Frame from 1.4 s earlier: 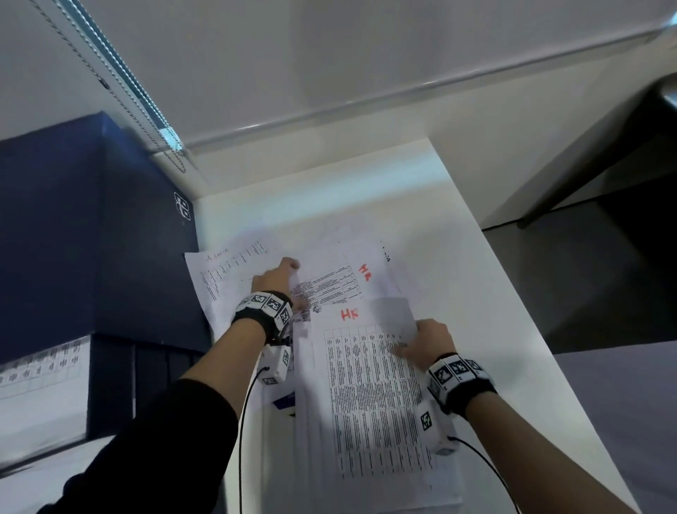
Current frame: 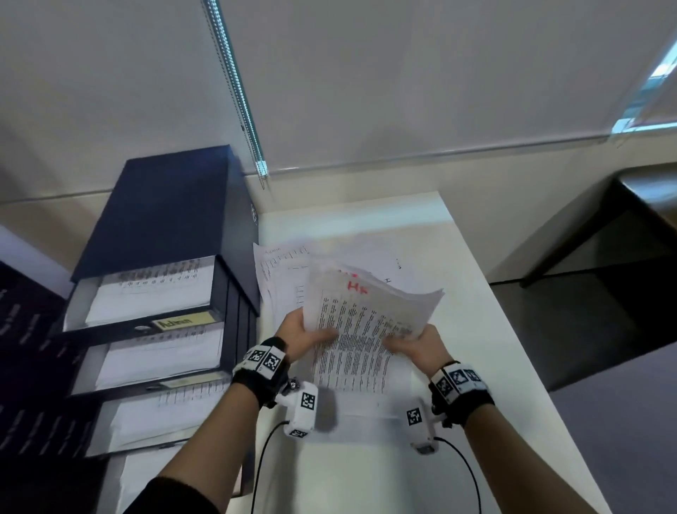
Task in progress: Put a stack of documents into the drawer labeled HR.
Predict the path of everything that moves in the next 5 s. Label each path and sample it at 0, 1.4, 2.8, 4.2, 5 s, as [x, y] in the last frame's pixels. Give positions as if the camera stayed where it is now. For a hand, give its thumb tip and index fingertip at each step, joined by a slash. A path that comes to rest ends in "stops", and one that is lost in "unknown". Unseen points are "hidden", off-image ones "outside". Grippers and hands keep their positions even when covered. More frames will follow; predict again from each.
stack of printed sheets marked HR in red: [362, 341] [167, 459] [134, 412] [151, 362] [151, 362]
stack of printed sheets marked HR in black: hidden [341, 302] [341, 302] [341, 302] [361, 304]
left hand: [338, 332]/[333, 316] [101, 479]/[85, 442] [29, 485]/[47, 451] [236, 255]/[245, 255] [356, 302]/[327, 276]
right hand: [383, 344]/[387, 328] [170, 477]/[175, 449] [138, 408]/[144, 410] [336, 319]/[335, 325] [370, 310]/[383, 324]

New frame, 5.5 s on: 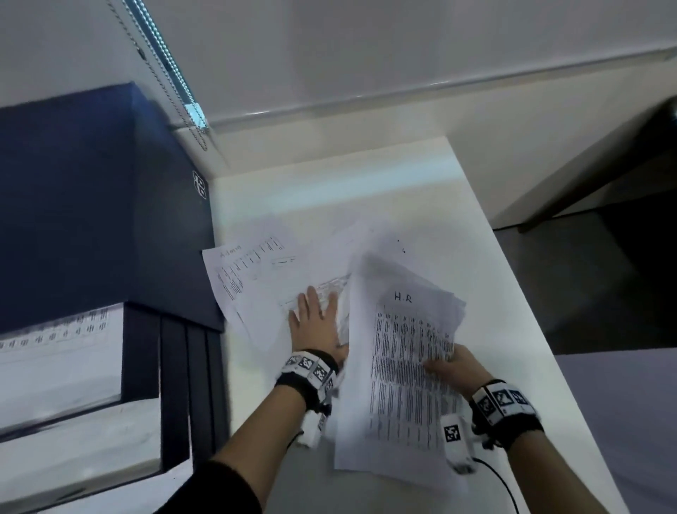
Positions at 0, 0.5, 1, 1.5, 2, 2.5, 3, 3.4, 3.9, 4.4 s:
stack of printed sheets marked HR in black: [400, 371] [398, 398] [388, 410] [402, 437] [393, 426] [358, 406] [291, 471] outside outside outside
left hand: [345, 341]/[329, 290] [334, 354]/[326, 348] [316, 394]/[293, 388] [289, 395]/[291, 391] [353, 429]/[340, 408] [308, 440]/[295, 404] [182, 490]/[191, 439] outside outside outside
right hand: [422, 365]/[422, 357] [428, 369]/[430, 377] [446, 384]/[450, 384] [444, 421]/[456, 402] [412, 414]/[431, 388] [401, 409]/[407, 379] [350, 456]/[361, 430] outside/[154, 504] outside outside

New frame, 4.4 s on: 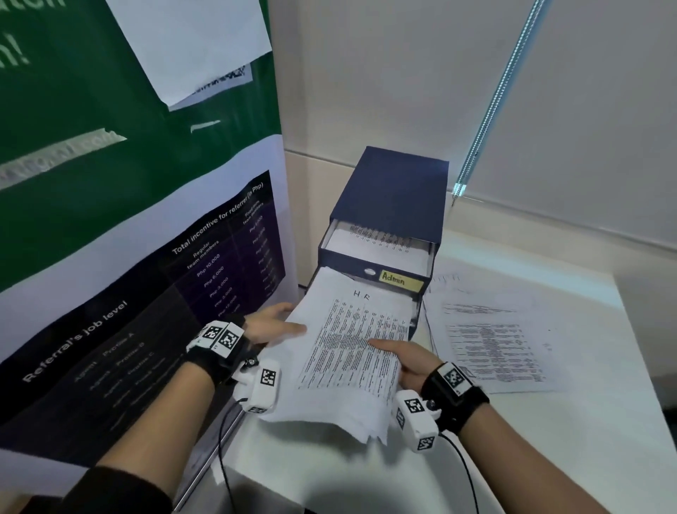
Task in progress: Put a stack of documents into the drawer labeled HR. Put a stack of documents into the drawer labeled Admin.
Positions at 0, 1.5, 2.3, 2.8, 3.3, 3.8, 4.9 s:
stack of printed sheets marked HR in black: [344, 350] [363, 298] stops
stack of printed sheets with small faint HR heading: [494, 344] [494, 344] [494, 344] [496, 345] [500, 363] [524, 405] [512, 422]
left hand: [304, 330]/[302, 314] [332, 285]/[328, 279] [460, 277]/[466, 275] [483, 327]/[470, 301] [498, 344]/[475, 308] [505, 352]/[491, 367] [469, 376]/[460, 359]
right hand: [367, 346]/[361, 349] [403, 314]/[416, 301] [487, 357]/[492, 352] [529, 373]/[570, 361] [555, 380]/[558, 379] [544, 395]/[549, 400] [551, 406]/[562, 405]

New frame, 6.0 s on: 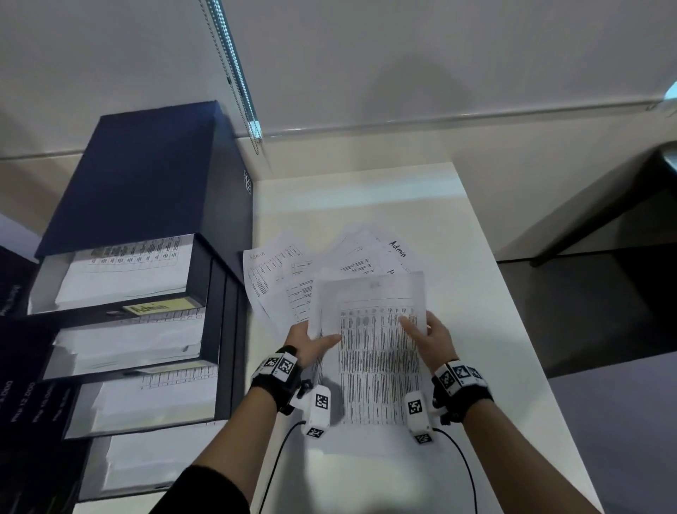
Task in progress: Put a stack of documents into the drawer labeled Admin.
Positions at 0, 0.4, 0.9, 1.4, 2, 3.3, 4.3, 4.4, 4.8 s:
stack of printed sheets with small faint HR heading: [372, 358] [369, 273] [368, 284] [401, 324] [403, 327] [382, 267] [339, 319] [327, 309] [177, 390]
left hand: [342, 335]/[329, 329] [330, 269]/[316, 251] [336, 286]/[332, 275] [338, 340]/[336, 330] [343, 294]/[327, 266] [327, 282]/[324, 264] [278, 333]/[288, 315] [268, 320]/[274, 309] [111, 349]/[121, 331]
right hand: [401, 319]/[403, 320] [409, 275]/[411, 264] [395, 290]/[404, 277] [386, 358]/[389, 344] [425, 354]/[431, 353] [401, 287]/[407, 277] [367, 325]/[381, 329] [360, 310]/[367, 316] [166, 380]/[212, 343]

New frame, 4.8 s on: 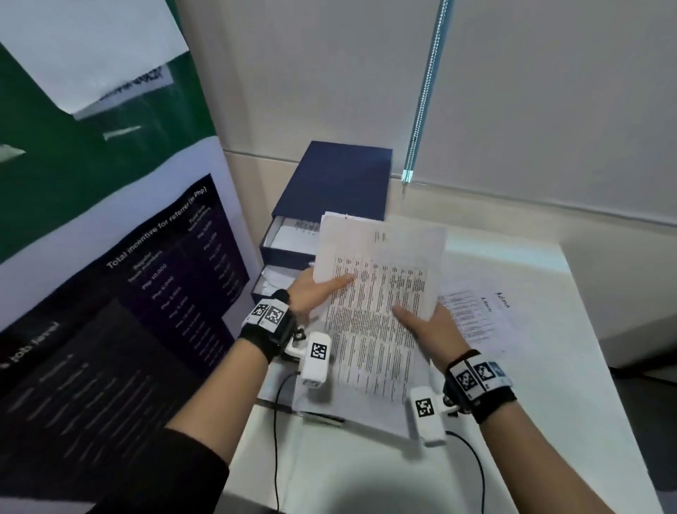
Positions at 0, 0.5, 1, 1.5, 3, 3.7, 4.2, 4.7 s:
stack of printed sheets with small faint HR heading: [372, 321] [286, 352] [299, 329] [305, 307] [313, 291] stops
stack of printed sheets marked Admin: [478, 316] [478, 316] [478, 316] [478, 316] [440, 346] [443, 358] [455, 395] [454, 405]
left hand: [357, 275]/[351, 270] [236, 334]/[235, 314] [252, 337]/[254, 326] [258, 292]/[263, 290] [445, 316]/[431, 290] [445, 321]/[435, 330] [436, 361]/[421, 361] [428, 366]/[417, 371]
right hand: [393, 304]/[404, 298] [315, 332]/[314, 335] [330, 330]/[325, 327] [325, 338]/[329, 343] [482, 351]/[524, 334] [481, 348]/[494, 361] [512, 384]/[521, 397] [510, 389]/[519, 394]

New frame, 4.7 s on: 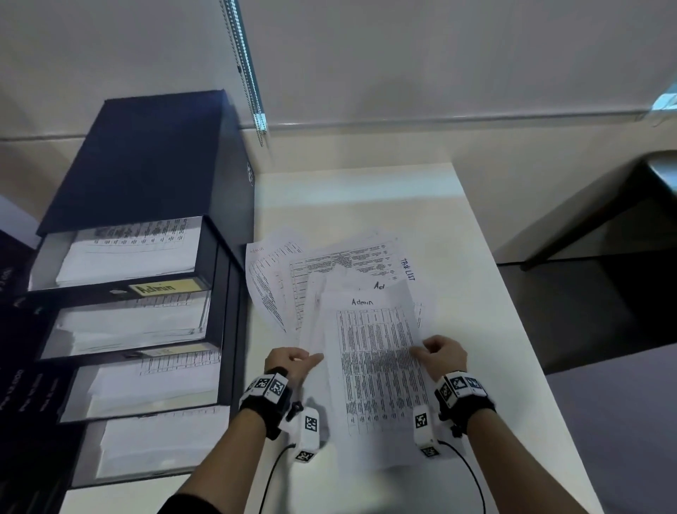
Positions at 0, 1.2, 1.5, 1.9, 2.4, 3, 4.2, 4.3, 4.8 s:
stack of printed sheets marked Admin: [376, 366] [385, 354] [385, 359] [389, 367] [395, 372] [401, 265] [199, 328] [142, 367] outside
left hand: [321, 355]/[309, 366] [334, 344]/[339, 342] [331, 334]/[329, 327] [355, 333]/[344, 321] [372, 342]/[350, 329] [367, 261]/[361, 251] [183, 322]/[182, 301] [128, 346]/[123, 323] outside
right hand: [411, 350]/[419, 353] [412, 338]/[422, 332] [412, 344]/[425, 336] [413, 352]/[420, 351] [417, 337]/[426, 339] [423, 278]/[432, 265] [267, 274]/[279, 248] [220, 299]/[226, 273] [100, 315]/[96, 317]

